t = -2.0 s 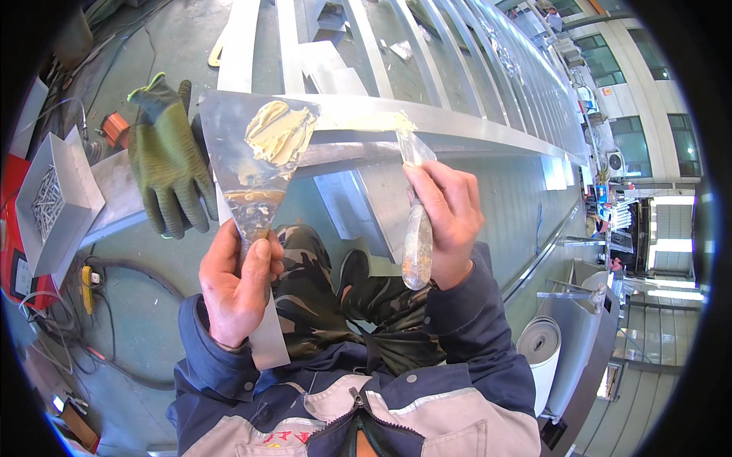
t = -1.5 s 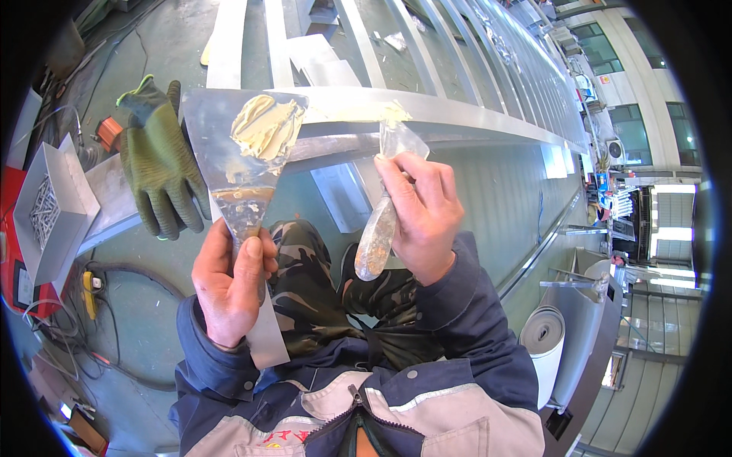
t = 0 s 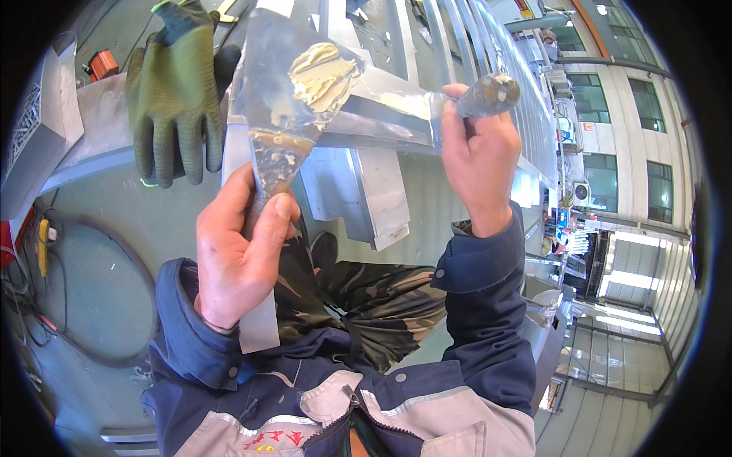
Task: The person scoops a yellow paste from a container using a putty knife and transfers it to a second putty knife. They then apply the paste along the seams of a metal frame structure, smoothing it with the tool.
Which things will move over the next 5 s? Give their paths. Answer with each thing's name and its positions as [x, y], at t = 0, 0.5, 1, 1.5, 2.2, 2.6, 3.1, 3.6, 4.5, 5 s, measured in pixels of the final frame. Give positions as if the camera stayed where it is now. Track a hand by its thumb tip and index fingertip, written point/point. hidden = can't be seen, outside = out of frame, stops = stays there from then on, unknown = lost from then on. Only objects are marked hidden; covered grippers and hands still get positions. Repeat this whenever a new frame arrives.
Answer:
wide putty knife loaded with yellow paste: [284, 131] [288, 129] [292, 127] [288, 125] [275, 126] [263, 127] [262, 132] [262, 133] [254, 130] [260, 132]
narrow metal putty knife: [467, 107] [457, 105] [438, 99] [418, 87] [504, 92] [527, 135] [474, 166] [442, 178] [400, 191] [468, 207]
left hand: [280, 198]/[286, 171] [277, 195]/[287, 158] [282, 194]/[289, 154] [279, 194]/[290, 154] [268, 193]/[281, 156] [257, 194]/[272, 164] [256, 199]/[271, 171] [255, 202]/[270, 173] [250, 201]/[262, 171] [255, 202]/[267, 175]
right hand: [450, 112]/[451, 93] [446, 104]/[444, 88] [428, 97]/[423, 78] [406, 99]/[407, 87] [483, 79]/[481, 58] [509, 124]/[512, 107] [464, 158]/[473, 140] [432, 173]/[442, 148] [391, 193]/[398, 173] [456, 196]/[475, 172]

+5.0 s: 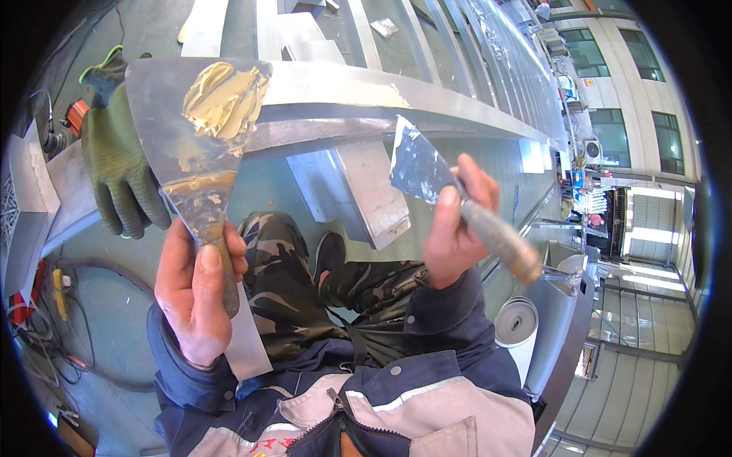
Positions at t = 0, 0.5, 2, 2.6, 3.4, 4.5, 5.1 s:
narrow metal putty knife: [457, 200] [486, 117] [410, 180] [415, 177] [429, 173] [427, 167] [445, 163]
right hand: [443, 189]/[460, 158] [459, 116]/[458, 96] [407, 188]/[390, 178] [408, 185]/[396, 170] [421, 181]/[413, 163] [419, 177]/[413, 158] [432, 174]/[429, 153]

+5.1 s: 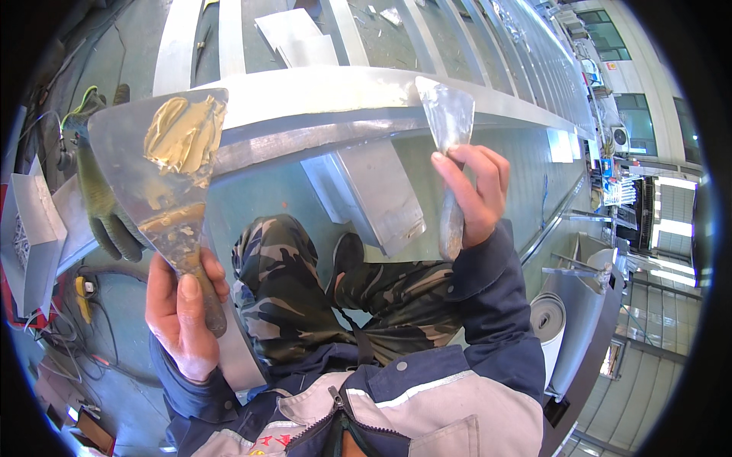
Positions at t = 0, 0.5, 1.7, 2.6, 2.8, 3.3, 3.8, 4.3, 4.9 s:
wide putty knife loaded with yellow paste: [169, 200] [183, 204] [214, 193] [192, 201] [189, 203] [188, 202] [190, 203] [183, 193] [183, 262]
narrow metal putty knife: [453, 165] [460, 184] [362, 212] [434, 193] [424, 192] [432, 199] [422, 194] [406, 222] [412, 179]
left hand: [186, 278]/[194, 238] [196, 273]/[208, 241] [220, 263]/[230, 233] [200, 269]/[214, 237] [199, 271]/[211, 238] [199, 271]/[210, 235] [201, 272]/[211, 234] [188, 266]/[197, 233] [149, 268]/[155, 260]
right hand: [440, 177]/[433, 155] [458, 191]/[451, 175] [343, 210]/[343, 194] [425, 192]/[425, 166] [417, 191]/[413, 166] [425, 205]/[422, 186] [413, 194]/[412, 176] [399, 231]/[394, 208] [403, 185]/[391, 161]

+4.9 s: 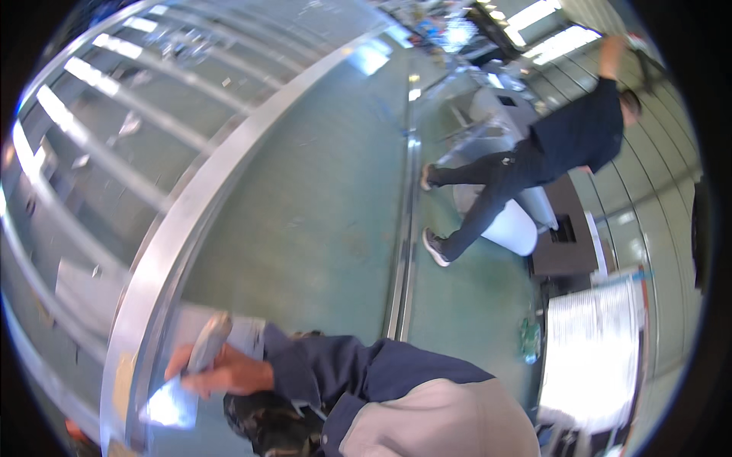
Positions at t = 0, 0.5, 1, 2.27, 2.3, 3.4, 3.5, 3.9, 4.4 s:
narrow metal putty knife: [192, 371] [240, 347] [194, 380] [176, 413] [176, 414] [175, 454] outside [188, 439] [178, 416]
right hand: [189, 388]/[172, 379] [243, 328]/[228, 325] [193, 382]/[174, 356] [185, 421]/[147, 396] [185, 422]/[147, 397] outside/[147, 440] outside/[146, 451] [181, 433]/[155, 403] [177, 429]/[150, 392]

